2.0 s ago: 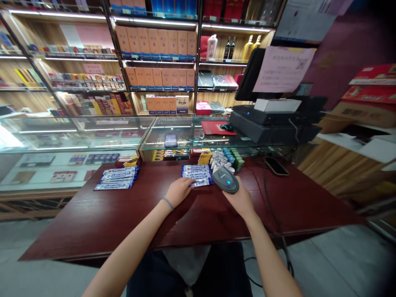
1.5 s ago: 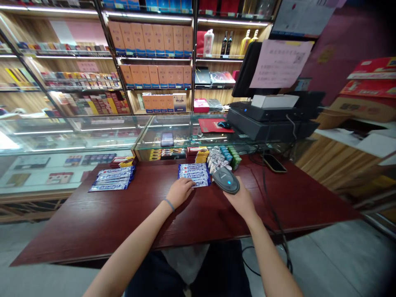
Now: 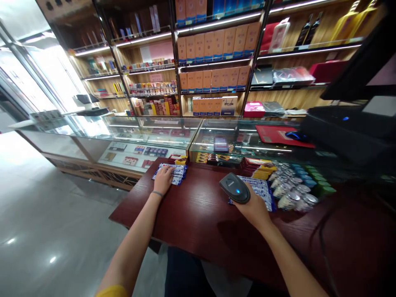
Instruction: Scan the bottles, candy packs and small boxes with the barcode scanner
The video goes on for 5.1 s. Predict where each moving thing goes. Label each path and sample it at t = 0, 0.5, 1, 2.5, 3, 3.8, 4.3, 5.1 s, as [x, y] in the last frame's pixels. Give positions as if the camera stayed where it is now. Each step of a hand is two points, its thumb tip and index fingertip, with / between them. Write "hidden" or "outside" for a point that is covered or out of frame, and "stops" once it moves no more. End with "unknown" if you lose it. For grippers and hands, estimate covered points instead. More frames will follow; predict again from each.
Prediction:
gray handheld barcode scanner: [235, 188] [238, 188] [242, 189] [296, 209] [323, 222] [322, 220] [322, 220] [244, 189]
blue and white candy pack: hidden [176, 172] [198, 173] [244, 195] [262, 207] [262, 197] [263, 199] hidden
left hand: [172, 175]/[175, 169] [172, 176]/[177, 172] [196, 169]/[199, 169] [233, 200]/[237, 195] [250, 209]/[256, 211] [249, 198]/[256, 198] [250, 198]/[256, 198] [185, 176]/[188, 171]
right hand: [234, 197]/[237, 185] [237, 197]/[240, 186] [240, 199]/[244, 187] [292, 221]/[300, 208] [319, 234]/[328, 226] [317, 232]/[326, 224] [317, 231]/[326, 224] [243, 198]/[248, 189]

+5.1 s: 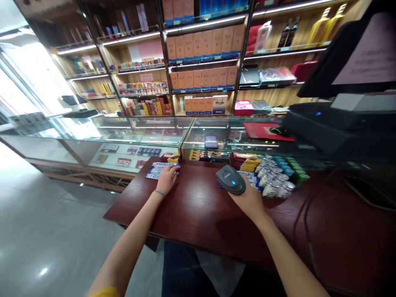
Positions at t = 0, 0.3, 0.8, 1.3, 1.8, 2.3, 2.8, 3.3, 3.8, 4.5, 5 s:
gray handheld barcode scanner: [230, 180] [215, 180] [219, 182] [222, 181] [220, 184] [249, 182] [287, 195] [300, 200] [296, 199] [259, 187] [224, 178]
blue and white candy pack: [162, 179] [162, 179] [169, 180] [194, 168] [193, 171] [205, 168] [244, 187] [249, 191] [248, 192] [248, 192] hidden
left hand: [177, 172]/[180, 168] [157, 179]/[160, 174] [164, 181]/[165, 182] [192, 170]/[194, 171] [190, 172]/[193, 173] [202, 175]/[203, 170] [232, 189]/[237, 187] [236, 192]/[242, 192] [236, 192]/[242, 191] [220, 180]/[225, 177] [176, 173]/[179, 169]
right hand: [230, 188]/[234, 180] [214, 188]/[218, 179] [218, 190]/[221, 182] [221, 190]/[224, 180] [219, 191]/[223, 183] [245, 191]/[251, 181] [281, 204]/[289, 195] [294, 210]/[303, 203] [292, 209]/[300, 204] [257, 196]/[263, 188] [224, 186]/[227, 177]

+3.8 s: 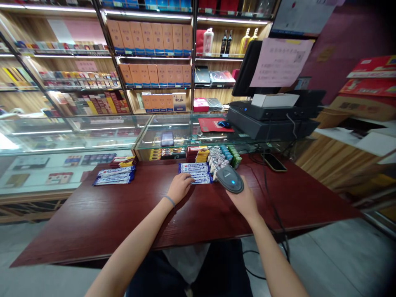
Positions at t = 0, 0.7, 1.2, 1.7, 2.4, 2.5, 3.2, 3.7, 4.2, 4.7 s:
gray handheld barcode scanner: [230, 179] [204, 175] [176, 173] [171, 176] [173, 176] [174, 176] [183, 173] [177, 179] [206, 172] [226, 177]
blue and white candy pack: hidden hidden hidden hidden [121, 172] [122, 171] [149, 170] [152, 175] [167, 172] [198, 179]
left hand: [191, 184]/[195, 182] [175, 176]/[179, 172] [128, 178]/[132, 173] [112, 175]/[116, 168] [115, 176]/[120, 172] [116, 176]/[121, 173] [147, 167]/[153, 167] [153, 174]/[158, 172] [166, 177]/[166, 170] [195, 185]/[198, 183]
right hand: [227, 187]/[233, 182] [203, 184]/[207, 175] [176, 181]/[179, 172] [171, 183]/[173, 176] [174, 184]/[175, 175] [174, 184]/[175, 174] [180, 180]/[183, 170] [178, 186]/[179, 176] [202, 180]/[206, 169] [223, 186]/[227, 179]

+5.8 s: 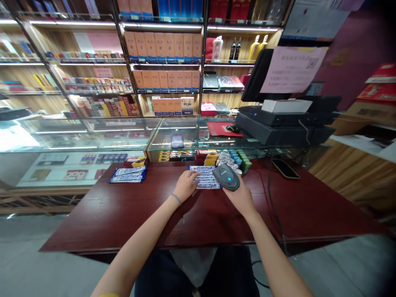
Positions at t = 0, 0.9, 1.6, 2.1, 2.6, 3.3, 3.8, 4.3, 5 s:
gray handheld barcode scanner: [226, 177] [178, 177] [185, 176] [182, 181] [185, 178] [226, 180] [241, 185] [237, 184] [194, 169]
blue and white candy pack: hidden [134, 171] [145, 160] [158, 171] [160, 171] [196, 175] [208, 173] [208, 172] hidden
left hand: [198, 181]/[201, 175] [129, 175]/[132, 170] [143, 165]/[145, 164] [157, 172]/[158, 173] [159, 173]/[161, 170] [188, 180]/[191, 175] [200, 176]/[203, 174] [198, 173]/[202, 171] [137, 172]/[141, 165]
right hand: [223, 185]/[228, 174] [179, 184]/[180, 179] [185, 184]/[185, 175] [182, 189]/[184, 180] [185, 187]/[186, 177] [223, 188]/[227, 175] [239, 193]/[242, 185] [235, 191]/[238, 184] [194, 176]/[195, 169]

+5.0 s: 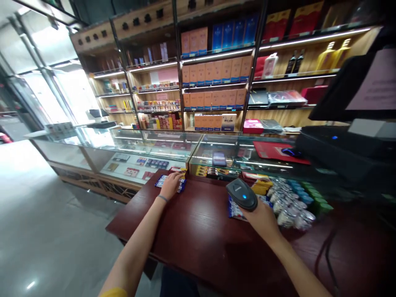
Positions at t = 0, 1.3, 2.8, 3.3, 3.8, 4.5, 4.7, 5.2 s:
gray handheld barcode scanner: [241, 195] [240, 200] [287, 188] [288, 189] [267, 191] [229, 203] stops
blue and white candy pack: hidden [192, 174] [255, 202] [254, 205] [254, 205] hidden hidden hidden
blue and white candy pack: hidden hidden hidden hidden hidden [174, 185] [174, 184] [190, 182]
left hand: [179, 182]/[183, 176] [190, 176]/[190, 175] [238, 204]/[246, 203] [244, 207]/[252, 206] [207, 186]/[211, 181] [168, 185]/[170, 181] [169, 184]/[171, 183] [187, 184]/[188, 188]
right hand: [241, 203]/[242, 195] [237, 208]/[239, 198] [277, 195]/[282, 188] [278, 194]/[285, 188] [258, 198]/[266, 187] [230, 212]/[231, 203] stops

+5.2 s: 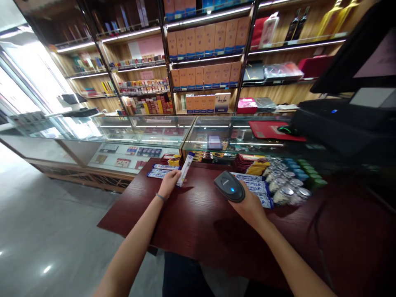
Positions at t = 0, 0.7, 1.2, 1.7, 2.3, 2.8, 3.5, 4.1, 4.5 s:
gray handheld barcode scanner: [230, 187] [225, 190] [248, 176] [302, 196] [308, 204] [262, 182] [227, 185] [230, 185] [228, 188]
blue and white candy pack: [185, 169] [192, 176] [201, 171] [251, 190] [249, 193] [249, 193] hidden hidden hidden
blue and white candy pack: hidden hidden hidden hidden hidden hidden [167, 174] [188, 170] [202, 175]
left hand: [182, 172]/[183, 175] [191, 178]/[193, 180] [202, 176]/[200, 175] [240, 193]/[243, 190] [248, 196]/[249, 194] [204, 176]/[206, 172] [162, 179]/[164, 175] [188, 167]/[190, 168] [201, 174]/[203, 172]
right hand: [230, 196]/[231, 187] [227, 201]/[227, 188] [247, 188]/[251, 175] [297, 208]/[302, 194] [305, 217]/[311, 205] [260, 192]/[265, 181] [226, 194]/[229, 184] [230, 194]/[233, 181] [231, 199]/[232, 185]

